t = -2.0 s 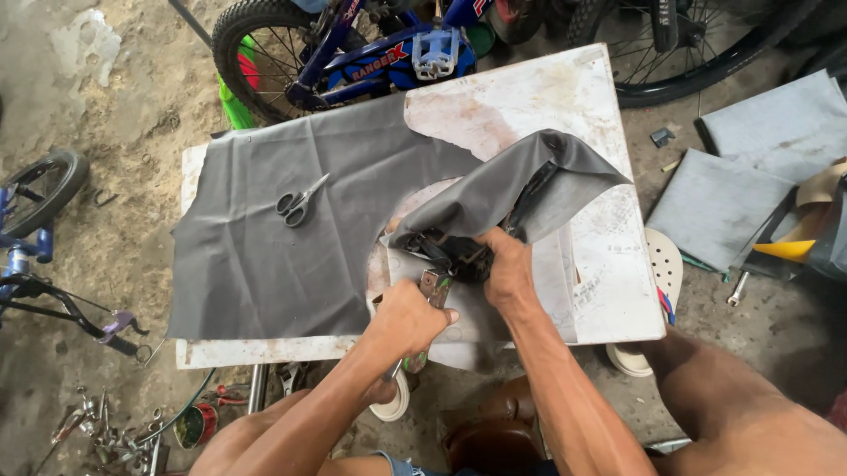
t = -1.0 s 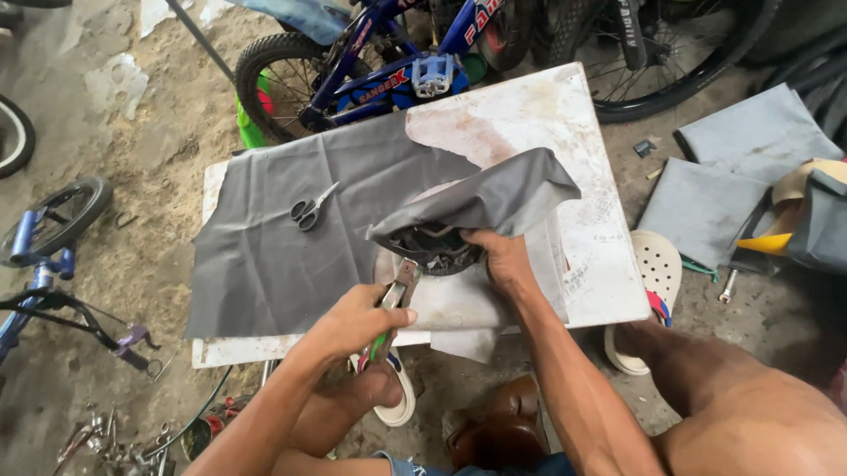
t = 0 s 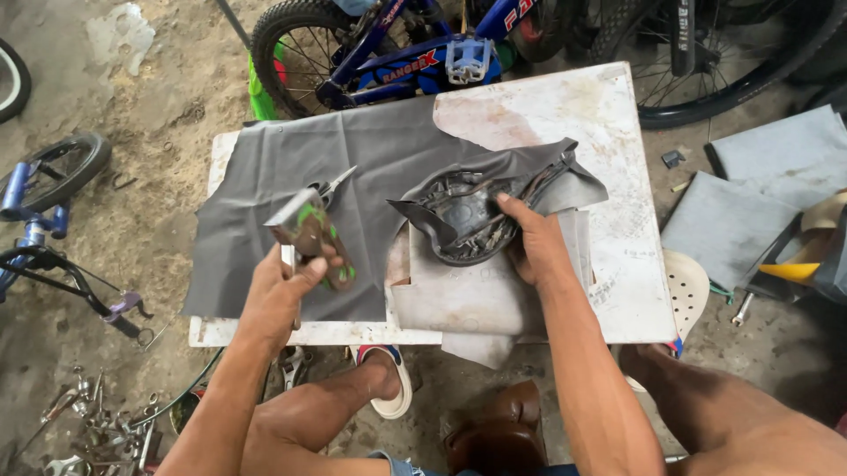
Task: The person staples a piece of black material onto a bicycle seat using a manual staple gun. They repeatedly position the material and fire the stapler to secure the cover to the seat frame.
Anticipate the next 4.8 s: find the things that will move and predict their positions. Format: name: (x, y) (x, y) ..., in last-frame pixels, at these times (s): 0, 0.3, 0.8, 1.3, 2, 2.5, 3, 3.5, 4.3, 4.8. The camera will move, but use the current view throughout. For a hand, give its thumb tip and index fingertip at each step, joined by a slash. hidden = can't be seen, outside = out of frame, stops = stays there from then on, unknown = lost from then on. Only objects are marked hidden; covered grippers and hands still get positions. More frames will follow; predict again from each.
metal staple gun with green paint: (311, 238) (210, 225) (299, 214) (296, 243) (227, 305) stops
bicycle seat with black cover material: (487, 205) (489, 218) (488, 223) (481, 226) (458, 217) (423, 231) (477, 294) (584, 164) (580, 147) (599, 122)
left hand: (323, 261)/(324, 243) (260, 236)/(245, 231) (329, 222)/(293, 238) (329, 267)/(285, 243) (285, 240)/(263, 216) (354, 328)/(349, 314) (367, 334)/(357, 324) (319, 299)/(316, 293) (459, 279)/(462, 280) (455, 291)/(459, 275)
right hand: (505, 197)/(503, 195) (516, 211)/(500, 211) (511, 217)/(499, 217) (509, 221)/(497, 218) (478, 228)/(477, 201) (490, 212)/(480, 200) (442, 336)/(494, 263) (565, 217)/(640, 120) (643, 140)/(609, 122) (674, 121)/(638, 99)

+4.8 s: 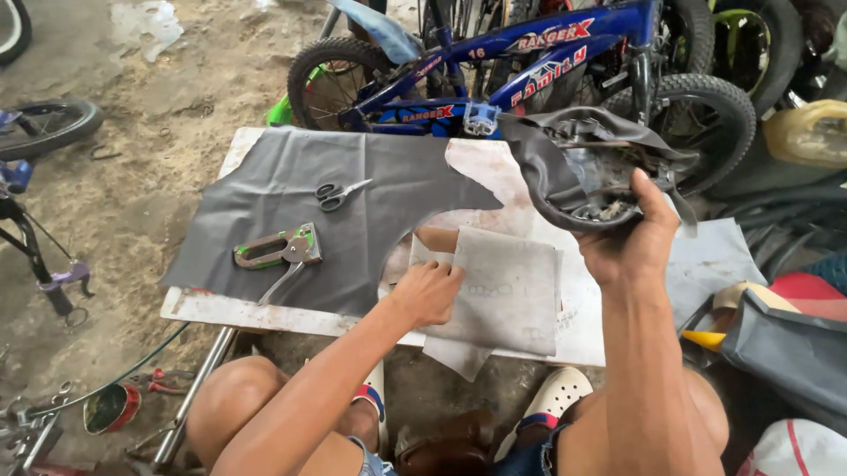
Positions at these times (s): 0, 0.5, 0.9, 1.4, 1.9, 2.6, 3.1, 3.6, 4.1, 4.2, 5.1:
bicycle seat with black cover material: (593, 168) (630, 159) (646, 155) (703, 145) (636, 175) (497, 211) (447, 211) (447, 216) (443, 218) (444, 221) (451, 232)
left hand: (443, 295)/(448, 282) (428, 198)/(416, 191) (445, 182)/(392, 175) (537, 43)/(548, 13) (446, 144)/(450, 130) (453, 237)/(438, 185) (410, 208)/(411, 199) (433, 253)/(427, 237) (447, 276)/(433, 260) (450, 281)/(433, 263) (444, 261)/(435, 252)
right hand: (641, 174)/(618, 159) (680, 171)/(653, 149) (700, 174)/(676, 148) (752, 174)/(727, 150) (686, 171)/(663, 161) (539, 190)/(511, 195) (525, 180)/(474, 171) (475, 208)/(477, 178) (473, 205)/(470, 180) (473, 204)/(467, 182) (476, 208)/(467, 194)

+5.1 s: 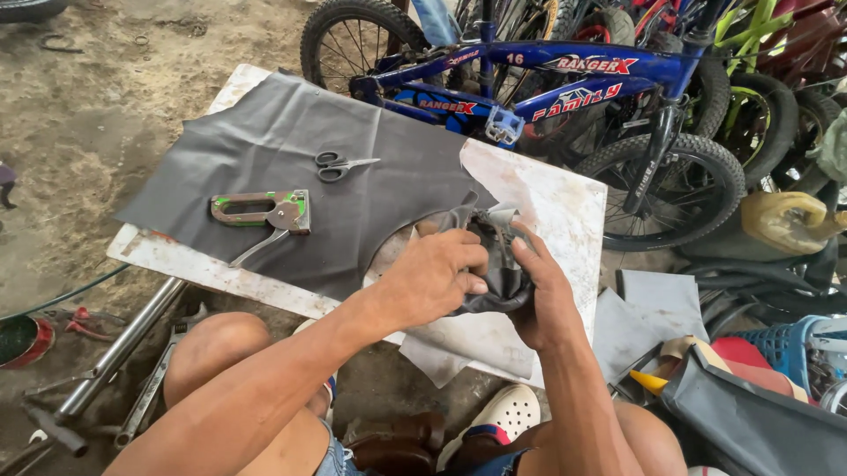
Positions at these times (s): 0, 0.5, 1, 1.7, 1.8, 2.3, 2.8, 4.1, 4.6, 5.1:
bicycle seat with black cover material: (490, 259) (488, 266) (483, 264) (475, 272) (478, 272) (482, 271) (481, 270) (479, 267) (488, 254) (483, 254)
left hand: (481, 290)/(473, 278) (487, 277)/(480, 272) (480, 279)/(470, 273) (468, 287)/(476, 278) (473, 288)/(475, 279) (489, 296)/(480, 286) (467, 323)/(463, 295) (474, 296)/(460, 289) (474, 283)/(473, 276) (456, 286)/(459, 280)
right hand: (522, 241)/(508, 221) (516, 252)/(500, 234) (524, 249)/(494, 236) (470, 330)/(482, 254) (465, 318)/(474, 259) (481, 306)/(494, 310) (488, 297)/(505, 308) (488, 288)/(497, 296) (491, 275)/(502, 276) (468, 329)/(477, 276)

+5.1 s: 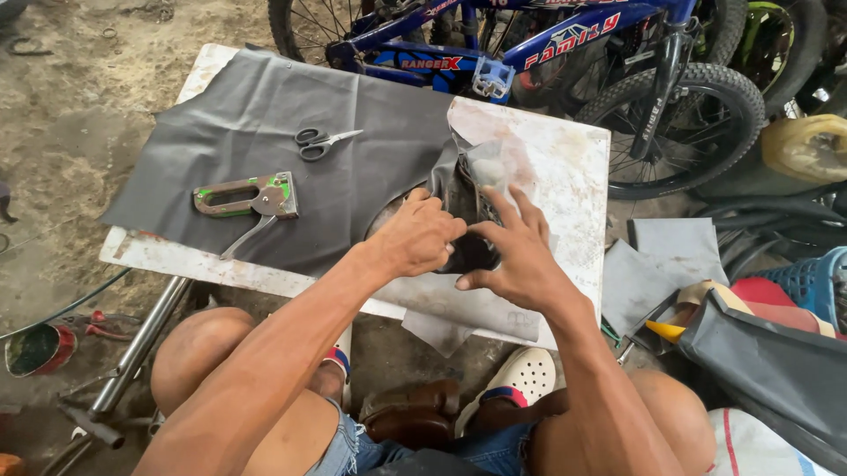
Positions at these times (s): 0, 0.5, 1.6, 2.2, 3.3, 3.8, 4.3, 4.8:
bicycle seat with black cover material: (470, 212) (464, 212) (488, 185) (481, 207) (485, 221) (490, 210) (486, 202) (470, 210)
left hand: (445, 248)/(448, 241) (447, 248)/(443, 242) (463, 222)/(458, 217) (463, 270)/(461, 236) (458, 254)/(460, 248) (465, 263)/(462, 254) (450, 252)/(448, 251) (383, 205)/(389, 194)
right hand: (460, 291)/(465, 235) (459, 281)/(448, 231) (474, 232)/(491, 223) (484, 242)/(497, 235) (456, 291)/(476, 258) (468, 273)/(486, 260) (459, 260)/(482, 258) (459, 261)/(474, 254)

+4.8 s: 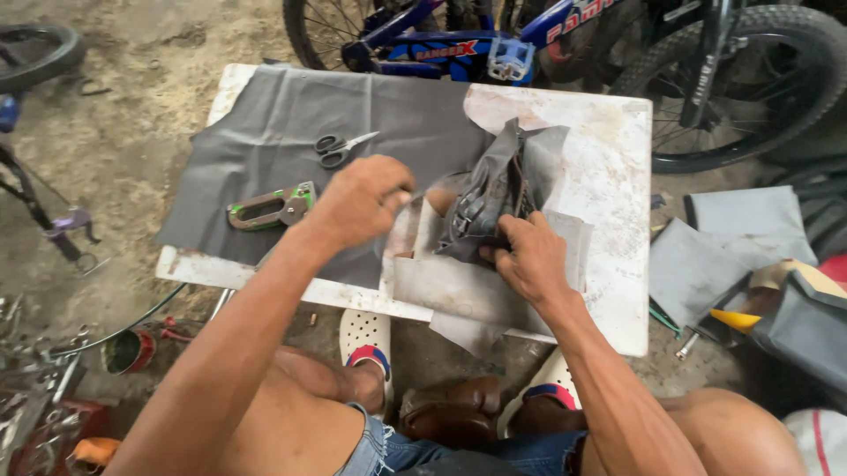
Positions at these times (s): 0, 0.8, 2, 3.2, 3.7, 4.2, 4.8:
metal staple gun with green paint: (275, 209) (304, 223) (470, 277) (468, 290) stops
left hand: (401, 199)/(405, 187) (300, 247)/(289, 242) (485, 295)/(440, 321) (472, 308)/(448, 307) stops
right hand: (487, 250)/(503, 242) (478, 248)/(495, 242) (484, 256)/(492, 250) (520, 216)/(519, 206) (511, 218)/(504, 209) (519, 225)/(505, 218) (520, 227)/(500, 226)

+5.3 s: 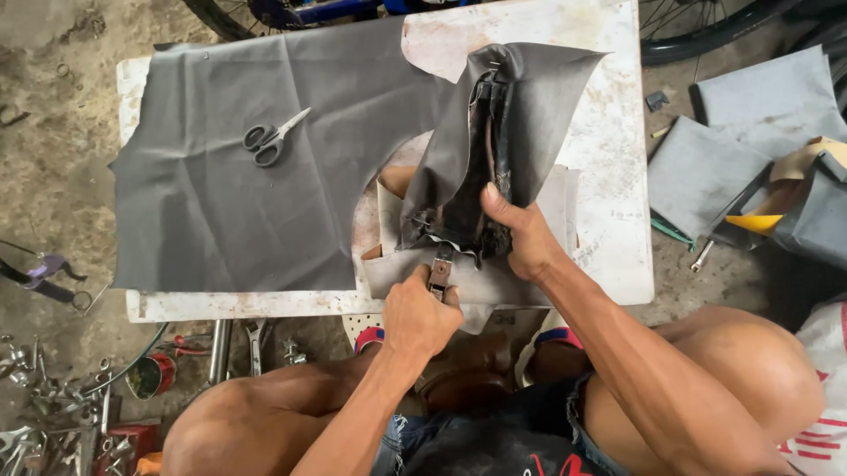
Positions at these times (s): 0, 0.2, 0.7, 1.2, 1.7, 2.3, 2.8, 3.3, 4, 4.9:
metal staple gun with green paint: (438, 280) (436, 291) (382, 331) (293, 272) (298, 280) (299, 290) (305, 290) (306, 288) (303, 285) (303, 228)
bicycle seat with black cover material: (476, 161) (481, 164) (476, 169) (468, 193) (442, 226) (439, 212) (456, 195) (454, 193) (461, 183) (465, 173)
left hand: (455, 289)/(432, 284) (454, 306)/(436, 297) (398, 367)/(390, 360) (327, 297)/(285, 284) (329, 309)/(285, 287) (324, 317)/(298, 301) (328, 317)/(303, 296) (327, 316)/(306, 294) (329, 310)/(303, 301) (342, 247)/(292, 229)
right hand: (487, 189)/(476, 173) (475, 209)/(477, 178) (492, 190)/(508, 176) (507, 169)/(476, 169) (493, 182)/(446, 209) (457, 294)/(461, 222) (458, 286)/(467, 248) (455, 282)/(455, 244) (473, 241)/(477, 211) (471, 266)/(482, 234)

